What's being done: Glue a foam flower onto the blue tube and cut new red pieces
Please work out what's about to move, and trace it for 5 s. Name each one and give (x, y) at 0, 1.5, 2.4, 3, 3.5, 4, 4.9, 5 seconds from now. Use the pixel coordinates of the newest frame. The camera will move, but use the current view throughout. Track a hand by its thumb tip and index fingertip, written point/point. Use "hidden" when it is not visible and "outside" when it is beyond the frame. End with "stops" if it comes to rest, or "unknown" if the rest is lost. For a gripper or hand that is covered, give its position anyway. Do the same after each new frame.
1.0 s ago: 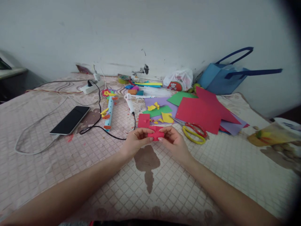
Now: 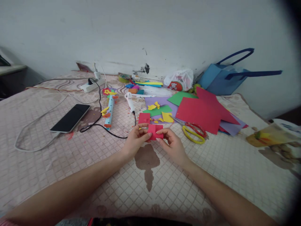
left hand: (153, 133)/(149, 126) (152, 132)/(150, 133) (152, 132)/(151, 134) (154, 135)/(152, 132) stops

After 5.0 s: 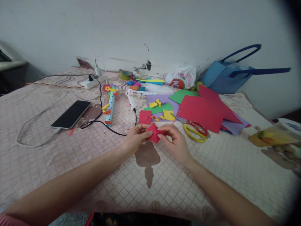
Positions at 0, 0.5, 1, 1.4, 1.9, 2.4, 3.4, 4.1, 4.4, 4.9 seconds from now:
right hand: (160, 135)/(158, 131) (157, 137)/(158, 134) (158, 138)/(158, 135) (159, 138)/(157, 138) (159, 138)/(157, 139) (159, 139)/(156, 140) (164, 134)/(161, 134) (163, 136)/(160, 136) stops

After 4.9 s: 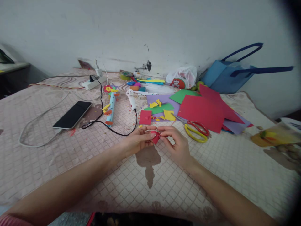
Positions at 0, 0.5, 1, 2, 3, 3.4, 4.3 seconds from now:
left hand: (156, 135)/(156, 128) (156, 136)/(156, 128) (157, 136)/(156, 129) (155, 135)/(156, 130) (154, 137)/(158, 137) stops

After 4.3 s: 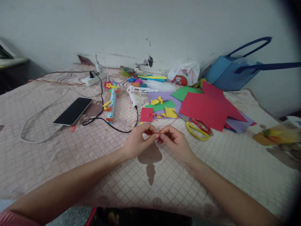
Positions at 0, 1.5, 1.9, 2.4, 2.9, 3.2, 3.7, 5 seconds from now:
left hand: (159, 135)/(159, 136) (158, 132)/(155, 137) (160, 136)/(156, 140) (159, 136)/(157, 139) (160, 138)/(158, 141) (159, 136)/(155, 141) (158, 133)/(153, 137) (159, 136)/(154, 135)

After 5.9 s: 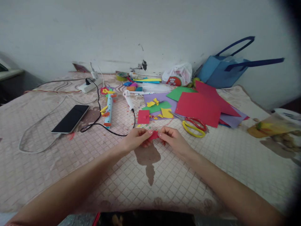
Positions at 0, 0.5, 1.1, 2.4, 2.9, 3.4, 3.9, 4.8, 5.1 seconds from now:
left hand: (155, 131)/(152, 140) (155, 136)/(152, 139) (156, 135)/(153, 138) (154, 133)/(152, 135) (153, 132)/(152, 133) (153, 132)/(153, 133) (152, 133)/(152, 133) (157, 138)/(155, 137) (153, 136)/(152, 135)
right hand: (158, 134)/(162, 139) (158, 132)/(157, 134) (155, 137)/(156, 139) (157, 135)/(159, 137) (157, 135)/(159, 135) (158, 136)/(157, 134) (157, 136)/(156, 135) (157, 135)/(154, 135) (159, 133)/(156, 138)

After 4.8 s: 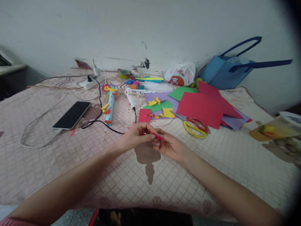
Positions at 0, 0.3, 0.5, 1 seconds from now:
right hand: (157, 134)/(155, 134) (160, 132)/(157, 137) (156, 135)/(158, 139) (155, 136)/(157, 140)

